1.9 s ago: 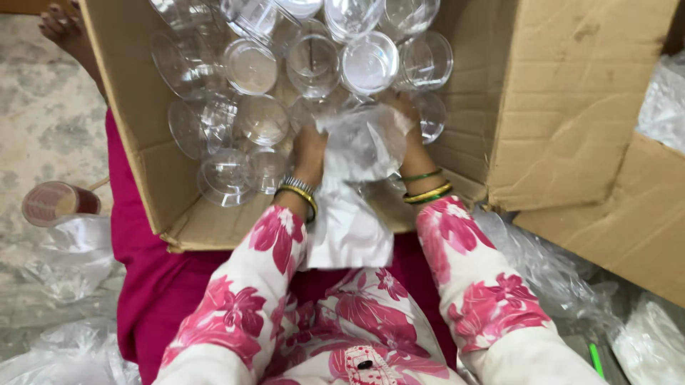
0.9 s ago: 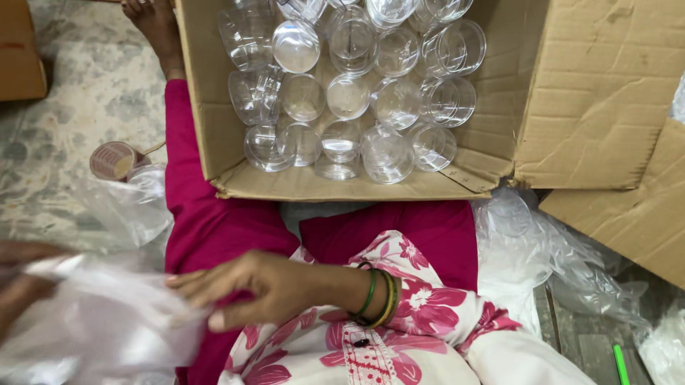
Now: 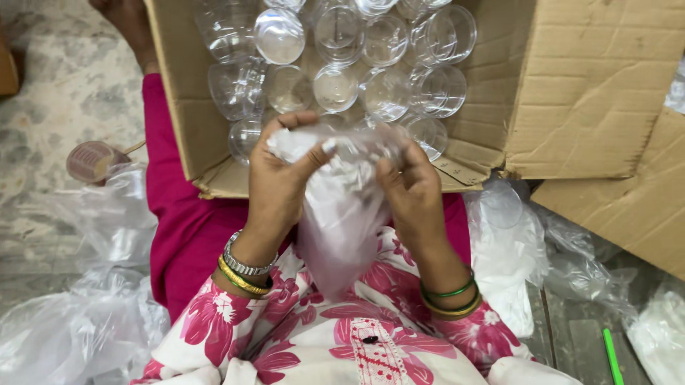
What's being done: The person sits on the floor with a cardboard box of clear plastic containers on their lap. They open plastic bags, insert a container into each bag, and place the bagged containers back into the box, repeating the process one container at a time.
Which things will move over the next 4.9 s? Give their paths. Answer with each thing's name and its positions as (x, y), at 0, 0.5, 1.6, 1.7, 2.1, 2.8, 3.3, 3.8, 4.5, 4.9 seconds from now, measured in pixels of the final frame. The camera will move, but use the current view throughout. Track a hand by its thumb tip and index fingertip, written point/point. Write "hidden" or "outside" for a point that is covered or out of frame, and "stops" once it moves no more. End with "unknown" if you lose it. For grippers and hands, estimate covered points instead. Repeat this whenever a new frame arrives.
bunch of thin plastic bags: (340, 209) (363, 213) (361, 177) (355, 176) (325, 204) (43, 251) hidden hidden hidden hidden
bunch of thin white plastic bags: hidden hidden hidden hidden hidden hidden (423, 140) (376, 132) (359, 149) (349, 183)
large cardboard box of containers: (342, 91) (342, 91) (342, 91) (342, 91) (342, 91) (342, 91) (316, 76) (286, 80) (336, 83) (336, 83)
cardboard box of plastic bags: (637, 198) (637, 198) (637, 198) (637, 198) (637, 198) (637, 198) outside (662, 161) (634, 160) (634, 160)
clear plastic container: hidden hidden (393, 114) (381, 101) (347, 131) hidden hidden hidden hidden hidden
left hand: (334, 151)/(319, 125) (345, 116)/(349, 134) (356, 102)/(352, 110) (352, 90)/(354, 95) (296, 115)/(305, 122) (114, 75)/(86, 28) (523, 156)/(568, 128) (473, 169)/(475, 153) (326, 100)/(343, 68) (346, 153)/(336, 141)
right hand: (378, 161)/(376, 140) (412, 136)/(406, 131) (400, 92)/(396, 83) (410, 88)/(406, 77) (388, 134)/(354, 106) (535, 149)/(604, 129) (572, 144)/(648, 129) (605, 172)/(676, 146) (397, 146)/(392, 137) (376, 152)/(383, 140)

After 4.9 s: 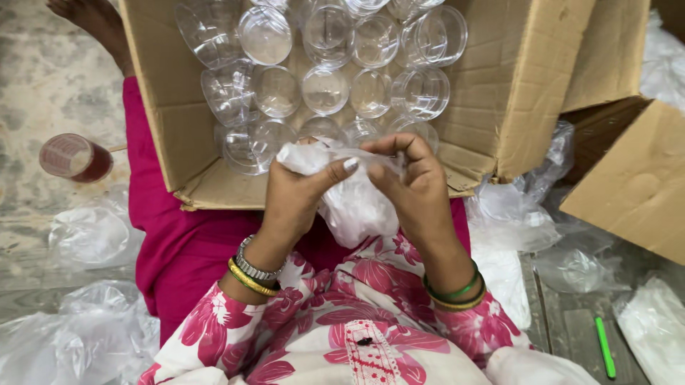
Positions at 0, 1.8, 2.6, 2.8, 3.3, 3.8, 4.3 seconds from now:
bunch of thin white plastic bags: (348, 192) (249, 226) (283, 219) (308, 189) (323, 172) (326, 127) (328, 152)
left hand: (344, 162)/(334, 149) (216, 162)/(222, 150) (275, 159)/(271, 126) (308, 144)/(301, 127) (317, 102)/(310, 95) (299, 35)/(305, 46) (328, 73)/(330, 65)
right hand: (376, 161)/(381, 149) (306, 172)/(294, 171) (298, 164)/(297, 152) (360, 138)/(358, 131) (361, 95)/(358, 115) (432, 1)/(408, 4) (367, 39)/(365, 36)

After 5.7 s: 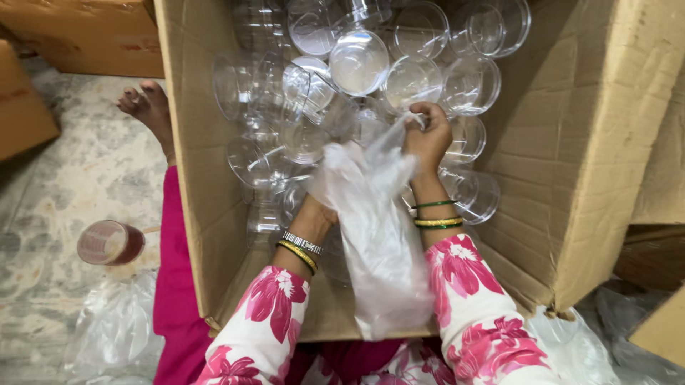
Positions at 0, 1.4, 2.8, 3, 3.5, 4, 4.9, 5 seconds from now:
bunch of thin white plastic bags: (375, 235) outside (260, 378) (258, 381) outside outside outside outside
clear plastic container: (369, 144) outside (269, 308) (268, 315) (270, 327) (229, 351) (224, 380) (225, 374)
left hand: (359, 165)/(358, 155) outside (229, 348)/(219, 323) (231, 351)/(226, 325) (254, 353)/(255, 328) (217, 375)/(216, 354) outside outside
right hand: (409, 117)/(413, 108) (217, 328)/(190, 352) (292, 281)/(289, 281) (302, 268)/(299, 271) (294, 283)/(277, 279) (266, 319)/(253, 307) (271, 347)/(261, 348) (276, 338)/(267, 336)

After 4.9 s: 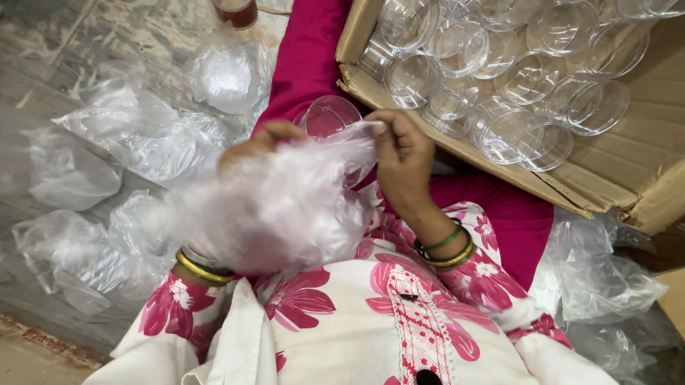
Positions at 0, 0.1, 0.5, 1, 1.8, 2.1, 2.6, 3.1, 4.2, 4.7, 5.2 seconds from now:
bunch of thin white plastic bags: (268, 203) (261, 184) (281, 179) (273, 204) (247, 193) (265, 198) (124, 135) (388, 158) (405, 143) (402, 137) (224, 161)
clear plastic container: (330, 128) (329, 127) (321, 134) (314, 151) (313, 152) (297, 156) hidden hidden hidden hidden hidden
clear plastic container: hidden hidden hidden hidden hidden hidden hidden hidden (474, 69) (463, 46) hidden
left hand: (299, 196)/(309, 186) (284, 162)/(290, 151) (280, 133)/(284, 126) (281, 126)/(284, 120) (278, 160)/(279, 157) (261, 142)/(263, 144) (124, 59)/(113, 33) (397, 88)/(391, 2) (440, 53)/(427, 54) (430, 26)/(432, 21) (222, 77)/(230, 77)
right hand: (373, 127)/(365, 123) (379, 123)/(374, 117) (359, 111)/(355, 106) (358, 112)/(350, 109) (336, 121)/(335, 119) (319, 136)/(319, 140) (253, 162)/(247, 126) (402, 146)/(427, 97) (499, 53)/(509, 51) (485, 39)/(481, 41) (291, 167)/(275, 166)

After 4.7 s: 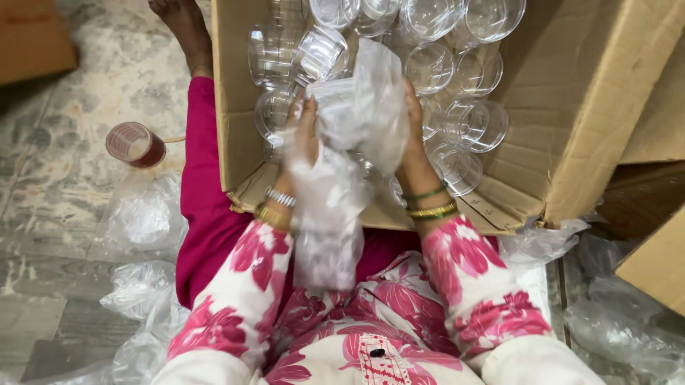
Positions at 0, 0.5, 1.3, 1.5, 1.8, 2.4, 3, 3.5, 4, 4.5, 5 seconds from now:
bunch of thin white plastic bags: (330, 203) (151, 310) (270, 283) (307, 298) (359, 301) (399, 281) (319, 339) (355, 258) (366, 249) (146, 315) (282, 291)
clear plastic container: hidden hidden hidden hidden hidden hidden hidden (417, 185) (404, 179) (197, 290) hidden
left hand: (314, 107)/(317, 100) (128, 237)/(141, 228) (278, 241)/(284, 216) (331, 222)/(333, 193) (420, 315)/(415, 240) (449, 246)/(460, 239) (367, 290)/(398, 262) (378, 181)/(375, 182) (370, 156)/(374, 155) (147, 235)/(145, 207) (264, 256)/(271, 178)
right hand: (360, 104)/(359, 105) (214, 291)/(201, 294) (321, 186)/(307, 185) (415, 199)/(401, 199) (516, 241)/(501, 233) (541, 264)/(511, 244) (461, 279)/(456, 238) (457, 184)/(462, 161) (446, 161)/(444, 145) (254, 338)/(236, 334) (327, 249)/(305, 209)

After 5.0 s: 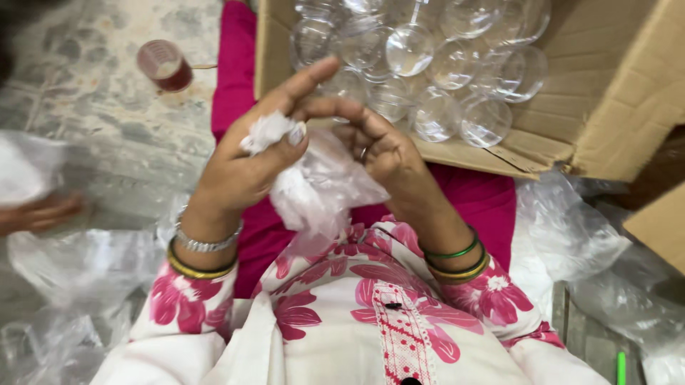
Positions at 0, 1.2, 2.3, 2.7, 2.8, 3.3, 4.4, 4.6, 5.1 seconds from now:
bunch of thin white plastic bags: (316, 187) (339, 171) (258, 209) (178, 204) (248, 196) (365, 187) (376, 174) (387, 183) (388, 172)
clear plastic container: hidden (443, 144) (291, 195) hidden hidden hidden hidden hidden hidden
left hand: (308, 139)/(319, 71) (349, 133)/(356, 134) (266, 138)/(268, 138) (200, 97)/(190, 55) (266, 95)/(273, 56) (396, 130)/(394, 66) (386, 79)/(394, 87) (403, 95)/(404, 105) (389, 85)/(393, 99)
right hand: (364, 152)/(342, 118) (484, 123)/(475, 123) (311, 129)/(298, 132) (266, 163)/(255, 151) (315, 130)/(303, 116) (414, 124)/(418, 109) (446, 104)/(437, 115) (469, 90)/(455, 95) (469, 92)/(459, 98)

